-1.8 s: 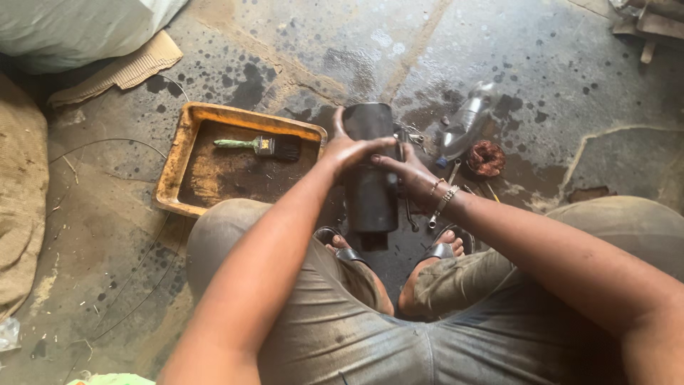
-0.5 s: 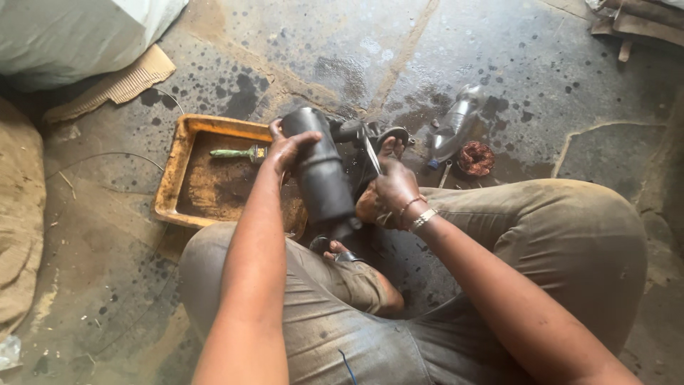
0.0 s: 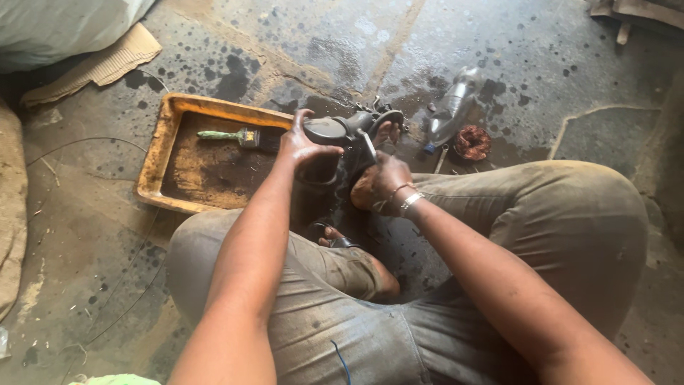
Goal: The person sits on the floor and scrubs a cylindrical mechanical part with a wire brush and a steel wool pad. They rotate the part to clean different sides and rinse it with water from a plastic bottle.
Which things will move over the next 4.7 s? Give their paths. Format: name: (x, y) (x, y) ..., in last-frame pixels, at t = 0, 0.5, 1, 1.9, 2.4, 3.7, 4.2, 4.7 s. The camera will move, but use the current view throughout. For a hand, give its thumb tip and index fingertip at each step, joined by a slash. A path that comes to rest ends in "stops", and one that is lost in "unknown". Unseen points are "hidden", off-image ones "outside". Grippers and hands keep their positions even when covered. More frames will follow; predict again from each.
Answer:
black cylindrical mechanical part: (323, 152) (322, 152) (319, 147) (324, 145) (350, 153) (306, 152) stops
silver ring spanner: (372, 152) (364, 165) (375, 152) (378, 153) (378, 129) (355, 135) (345, 135) (346, 135)
left hand: (338, 153)/(309, 114) (339, 148)/(311, 117) (335, 146)/(309, 112) (346, 142)/(314, 109) (337, 103)/(298, 109) (314, 102)/(269, 89) (320, 104)/(268, 89) (322, 110)/(266, 87)
right hand: (380, 168)/(375, 152) (378, 167)/(373, 168) (383, 159)/(384, 162) (386, 162)/(390, 163) (379, 133)/(381, 133) (354, 141)/(357, 145) (345, 141)/(347, 142) (347, 139)/(347, 141)

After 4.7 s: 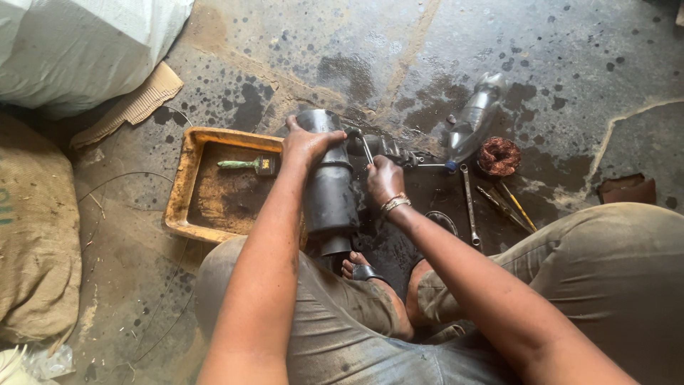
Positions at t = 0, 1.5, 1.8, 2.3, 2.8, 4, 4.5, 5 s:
black cylindrical mechanical part: (327, 178) (353, 141) (351, 143) (362, 150) (362, 152) (352, 163) (347, 161) (343, 165)
silver ring spanner: (370, 158) (390, 147) (393, 146) (402, 153) (400, 165) (395, 171) stops
left hand: (342, 138)/(284, 117) (373, 166)/(327, 105) (373, 167)/(325, 106) (377, 173)/(335, 111) (370, 185)/(350, 115) (371, 201)/(340, 129) (350, 204)/(327, 129) (347, 205)/(322, 132)
right hand: (370, 163)/(371, 164) (386, 152)/(383, 161) (388, 151)/(383, 155) (393, 157)/(390, 160) (396, 169)/(388, 176) (384, 176)/(385, 188) (414, 174)/(385, 188) (387, 181)/(389, 195)

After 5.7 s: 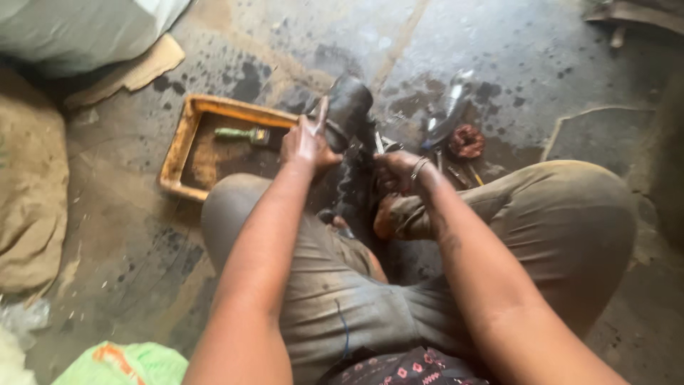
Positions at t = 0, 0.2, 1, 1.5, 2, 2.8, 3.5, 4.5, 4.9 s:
black cylindrical mechanical part: (340, 121) (335, 122) (319, 132) (315, 127) (316, 109) (311, 102) (322, 110) (327, 128) (325, 107)
silver ring spanner: (379, 148) (380, 151) (366, 112) (371, 132) (385, 139) (374, 150) (401, 153) (405, 105) (390, 101)
left hand: (340, 157)/(323, 89) (347, 143)/(304, 94) (337, 125)/(296, 121) (330, 134)/(290, 106) (315, 134)/(305, 84) (293, 125)/(315, 77) (307, 139)/(327, 84) (343, 133)/(302, 93) (341, 113)/(301, 83)
right hand: (373, 152)/(382, 160) (377, 155)/(383, 162) (365, 123)/(358, 136) (369, 135)/(361, 145) (388, 136)/(378, 151) (384, 150)/(379, 167) (415, 154)/(418, 165) (403, 104)/(400, 110) (380, 95)/(375, 85)

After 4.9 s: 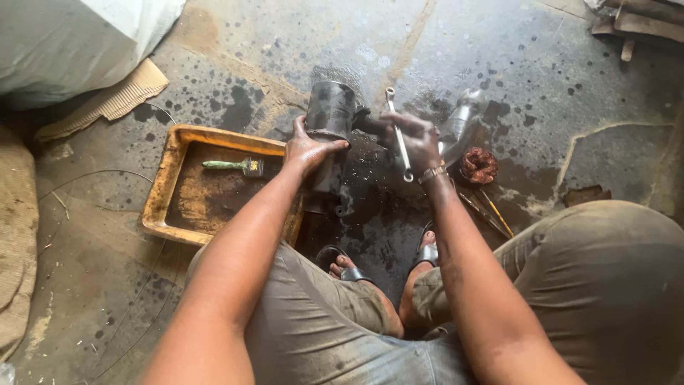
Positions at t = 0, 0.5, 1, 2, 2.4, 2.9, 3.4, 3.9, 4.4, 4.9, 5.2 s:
black cylindrical mechanical part: (327, 139) (324, 128) (324, 113) (329, 109) (314, 108) (304, 110) (305, 108) (306, 108) (317, 119) (323, 108) (328, 107)
silver ring spanner: (399, 135) (379, 142) (377, 140) (372, 132) (386, 132) (365, 136) (388, 136) (385, 137) (374, 128) (358, 131) (361, 133)
left hand: (345, 147)/(300, 114) (340, 142)/(300, 102) (327, 142)/(310, 82) (337, 136)/(310, 77) (327, 134)/(299, 77) (319, 130)/(286, 76) (309, 142)/(297, 79) (308, 141)/(296, 76) (335, 132)/(283, 90) (345, 128)/(293, 81) (349, 134)/(300, 84)
right hand: (388, 128)/(382, 118) (375, 146)/(377, 134) (380, 143)/(379, 139) (371, 137)/(371, 136) (398, 120)/(386, 126) (367, 151)/(362, 147) (399, 136)/(398, 143) (396, 135)/(399, 143) (379, 135)/(373, 140) (350, 152)/(351, 145) (347, 148)/(352, 147)

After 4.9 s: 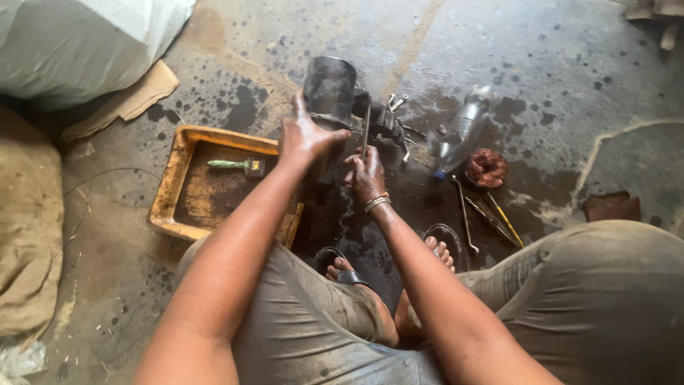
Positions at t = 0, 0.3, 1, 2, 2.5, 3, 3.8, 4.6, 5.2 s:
black cylindrical mechanical part: (326, 115) (331, 116) (324, 115) (309, 118) (310, 105) (346, 122) (388, 124) (356, 128) (355, 129)
silver ring spanner: (366, 137) (369, 139) (377, 144) (355, 170) (356, 176) (384, 194) (387, 212) (375, 203) (383, 198)
left hand: (349, 137)/(295, 88) (352, 143)/(303, 91) (332, 154)/(299, 80) (312, 117)/(293, 85) (352, 84)/(334, 75) (365, 102)/(361, 97) (433, 129)/(419, 112) (392, 118)/(380, 115) (411, 110)/(382, 103)
right hand: (357, 158)/(359, 151) (353, 155)/(360, 152) (381, 148)/(379, 164) (355, 178)/(346, 190) (353, 180)/(347, 198) (370, 199)/(372, 214) (366, 210)/(359, 219) (375, 203)/(374, 227) (364, 201)/(358, 208)

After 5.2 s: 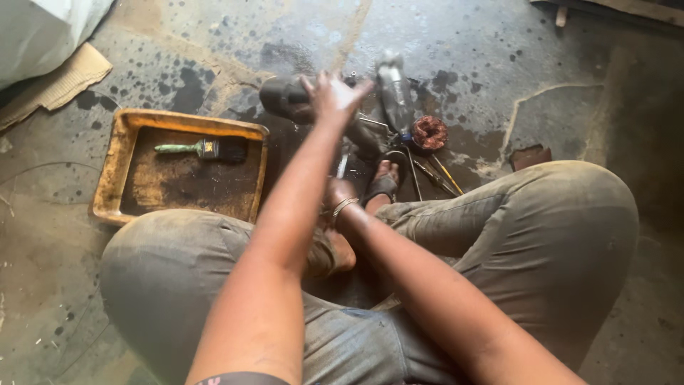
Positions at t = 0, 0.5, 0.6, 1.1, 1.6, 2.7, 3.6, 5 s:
black cylindrical mechanical part: (310, 103) (291, 97) (285, 100) (286, 109) (299, 81) (301, 88) (296, 84) (317, 90)
silver ring spanner: (341, 171) (398, 143) (385, 135) (352, 143) (344, 155) hidden hidden hidden
left hand: (362, 81)/(334, 77) (333, 103)/(317, 64) (333, 99)/(303, 69) (321, 86)/(300, 80) (358, 96)/(326, 70) (371, 105)/(348, 77) (365, 98)/(345, 73) (369, 128)/(362, 90)
right hand: (323, 176)/(318, 183) (377, 147)/(375, 162) (372, 146)/(370, 153) (354, 161)/(349, 144) (338, 172)/(338, 154) (308, 187)/(309, 185) (299, 186)/(306, 178) (291, 192)/(289, 193)

